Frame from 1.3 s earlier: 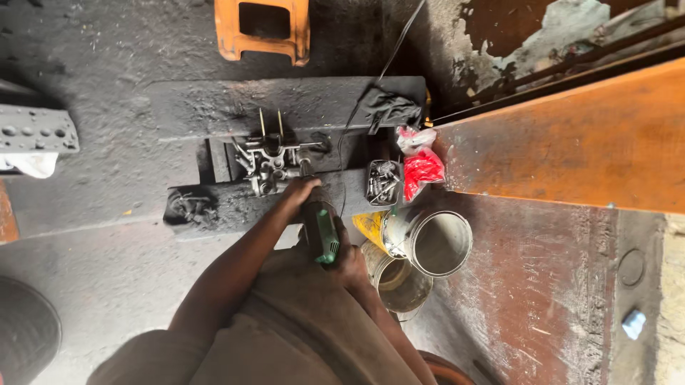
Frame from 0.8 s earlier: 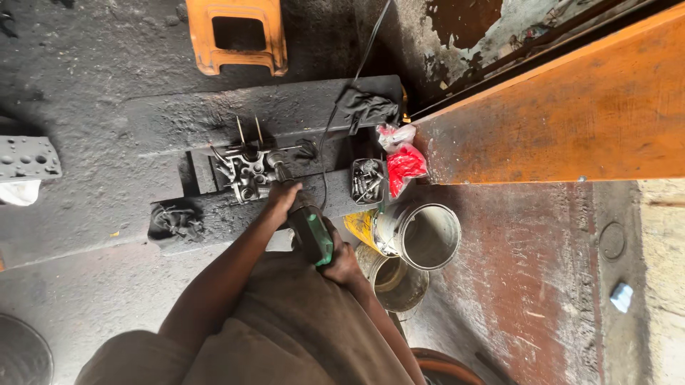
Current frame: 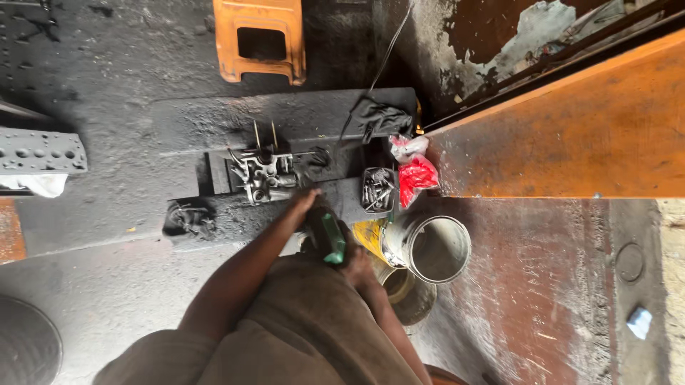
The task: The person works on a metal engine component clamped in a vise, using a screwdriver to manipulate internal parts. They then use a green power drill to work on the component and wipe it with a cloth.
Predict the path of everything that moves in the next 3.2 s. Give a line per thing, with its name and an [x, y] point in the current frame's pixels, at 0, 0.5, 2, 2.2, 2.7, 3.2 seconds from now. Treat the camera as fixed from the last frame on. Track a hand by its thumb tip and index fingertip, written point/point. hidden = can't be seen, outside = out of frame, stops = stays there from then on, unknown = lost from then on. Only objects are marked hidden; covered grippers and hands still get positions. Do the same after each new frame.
green power drill: [324, 228] [310, 241] [310, 245] [309, 249] [279, 256] [280, 257]
left hand: [325, 185]/[324, 189] [299, 197]/[293, 204] [311, 199]/[310, 204] [314, 204]/[314, 209] [253, 208]/[260, 207] [242, 216]/[248, 212]
right hand: [329, 262]/[344, 224] [323, 271]/[329, 229] [305, 280]/[327, 238] [312, 288]/[332, 249] [302, 287]/[305, 251] [314, 278]/[300, 249]

